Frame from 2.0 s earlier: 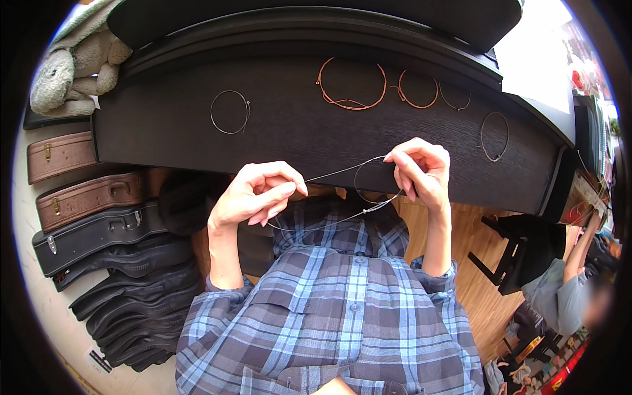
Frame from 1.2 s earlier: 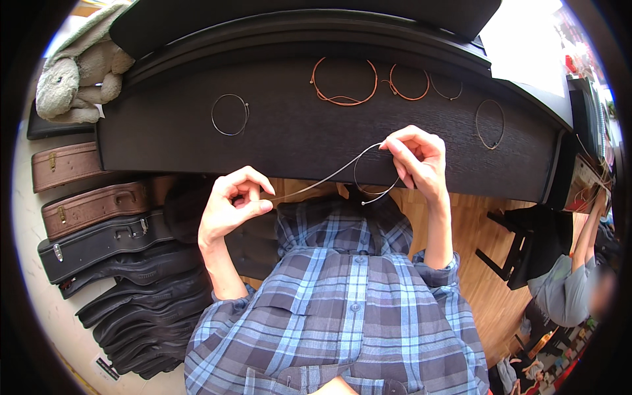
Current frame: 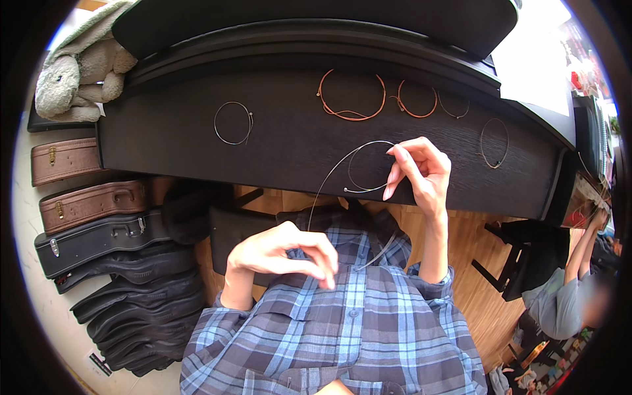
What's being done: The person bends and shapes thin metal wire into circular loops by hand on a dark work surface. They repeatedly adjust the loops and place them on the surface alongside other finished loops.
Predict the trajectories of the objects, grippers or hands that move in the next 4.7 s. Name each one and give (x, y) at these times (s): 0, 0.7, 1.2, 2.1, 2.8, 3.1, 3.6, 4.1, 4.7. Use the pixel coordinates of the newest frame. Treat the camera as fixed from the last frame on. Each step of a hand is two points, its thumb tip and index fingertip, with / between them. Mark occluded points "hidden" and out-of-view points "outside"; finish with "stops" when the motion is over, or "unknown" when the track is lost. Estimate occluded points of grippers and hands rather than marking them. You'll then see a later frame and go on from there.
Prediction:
left hand: (319, 278)/(331, 265) (210, 209)/(250, 218) (379, 250)/(380, 233) (390, 246)/(403, 232) (356, 187)/(369, 187) (365, 186)/(377, 177) (363, 193)/(369, 183) (359, 189)/(367, 176) (354, 191)/(365, 177)

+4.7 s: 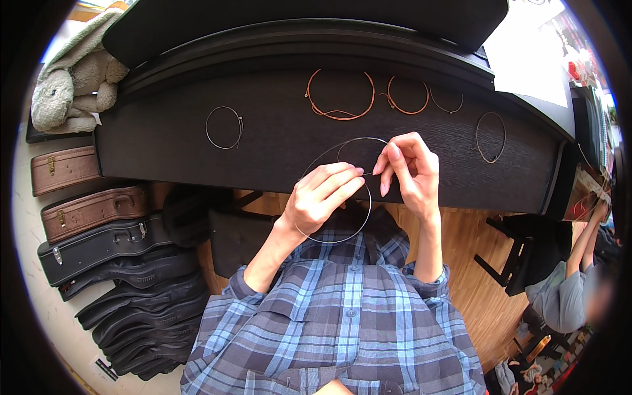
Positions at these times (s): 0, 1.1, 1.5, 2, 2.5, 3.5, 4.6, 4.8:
thin silver guitar string: (354, 168) (371, 161) (405, 157) (402, 150) (379, 157) (344, 138) (345, 147) (354, 160)
left hand: (349, 192)/(359, 178) (340, 184)/(343, 179) (289, 197)/(308, 173) (283, 233)/(296, 221) (340, 139)/(355, 146) (324, 129)/(330, 133) (313, 132)/(321, 142) (333, 141)/(340, 149)
right hand: (389, 148)/(385, 150) (412, 144)/(405, 148) (434, 136)/(424, 138) (430, 134)/(421, 136) (406, 139)/(399, 142) (355, 203)/(381, 151) (464, 254)/(463, 238) (397, 249)/(399, 224)

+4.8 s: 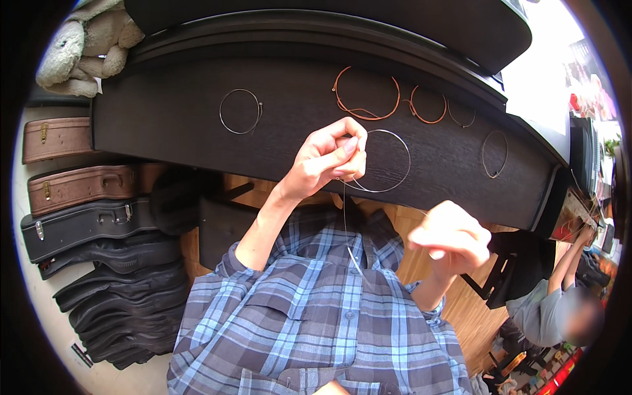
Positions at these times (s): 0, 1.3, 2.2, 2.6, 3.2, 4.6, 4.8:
thin silver guitar string: (377, 162) (387, 167) (378, 126) (381, 138) (392, 176) (394, 154) (402, 146)
left hand: (354, 140)/(359, 149) (359, 139)/(366, 147) (336, 116)/(348, 119) (343, 118)/(353, 123) (370, 147)/(376, 156) (323, 124)/(334, 134) (270, 154)/(280, 161)
right hand: (414, 253)/(417, 229) (396, 176)/(411, 175) (391, 226)/(404, 215) (411, 161)/(429, 132) (385, 147)/(390, 133) (416, 130)/(405, 137) (428, 126)/(418, 130)

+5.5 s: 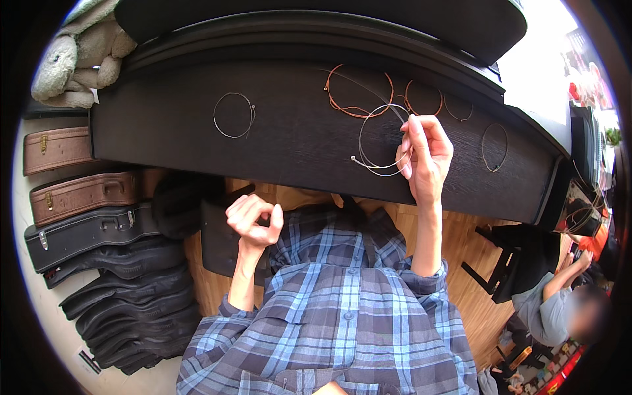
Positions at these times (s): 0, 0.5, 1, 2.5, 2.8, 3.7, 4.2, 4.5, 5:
thin silver guitar string: (385, 140) (377, 156) (347, 136) (348, 118) (346, 119) (352, 124) (356, 131) (363, 124) (369, 123)
left hand: (274, 201)/(267, 214) (358, 150)/(347, 145) (310, 111)/(330, 127) (323, 132)/(326, 140) (347, 165)/(336, 141) (336, 146)/(332, 127) (329, 140)/(329, 134) (326, 134)/(334, 131) (325, 125)/(343, 125)
right hand: (412, 122)/(403, 128) (399, 134)/(394, 140) (383, 168)/(381, 164) (408, 141)/(409, 148) (409, 139)/(411, 146) (401, 146)/(403, 149) (396, 148)/(400, 151) (398, 146)/(401, 149) (400, 137)/(406, 129)

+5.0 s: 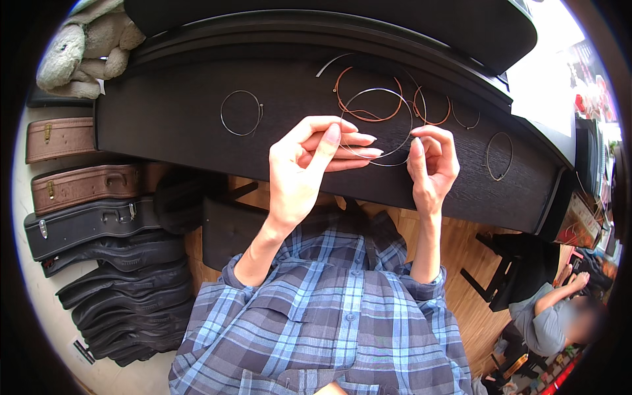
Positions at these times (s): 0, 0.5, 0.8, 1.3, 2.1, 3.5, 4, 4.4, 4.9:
thin silver guitar string: (377, 126) (376, 136) (369, 141) (363, 129) (359, 120) (381, 137) stops
left hand: (334, 126)/(351, 128) (339, 126)/(350, 131) (334, 133)/(335, 132) (323, 115)/(328, 122) (330, 116)/(332, 120) (353, 127)/(353, 127) (345, 127)/(351, 143) (349, 126)/(350, 130) (345, 120)/(350, 132)
right hand: (407, 142)/(413, 134) (392, 140)/(392, 139) (390, 134)/(386, 137) (386, 137)/(383, 136) (384, 136)/(383, 141) (393, 138)/(395, 148) (401, 136)/(399, 147) (402, 135)/(401, 147) (408, 135)/(404, 146)

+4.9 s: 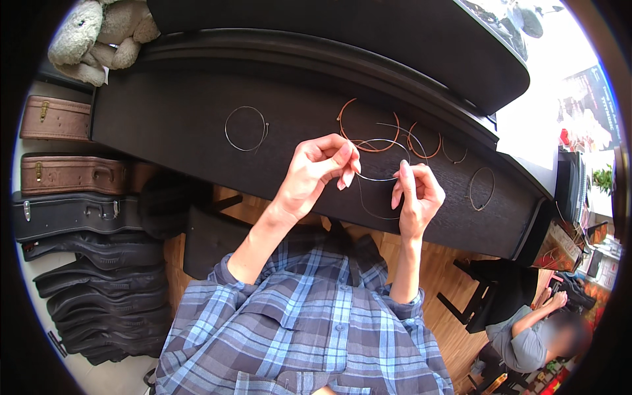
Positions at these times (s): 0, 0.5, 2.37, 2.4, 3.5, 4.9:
thin silver guitar string: (381, 163) (382, 167) (352, 138) (352, 135) (372, 169) (352, 167)
left hand: (349, 147)/(351, 158) (358, 156)/(359, 166) (327, 137)/(326, 143) (328, 137)/(326, 143) (345, 159)/(345, 159) (324, 136)/(333, 147)
right hand: (403, 165)/(398, 175) (399, 168)/(397, 176) (497, 210)/(487, 196) (499, 211)/(487, 198) (382, 192)/(389, 207) (447, 199)/(441, 199)

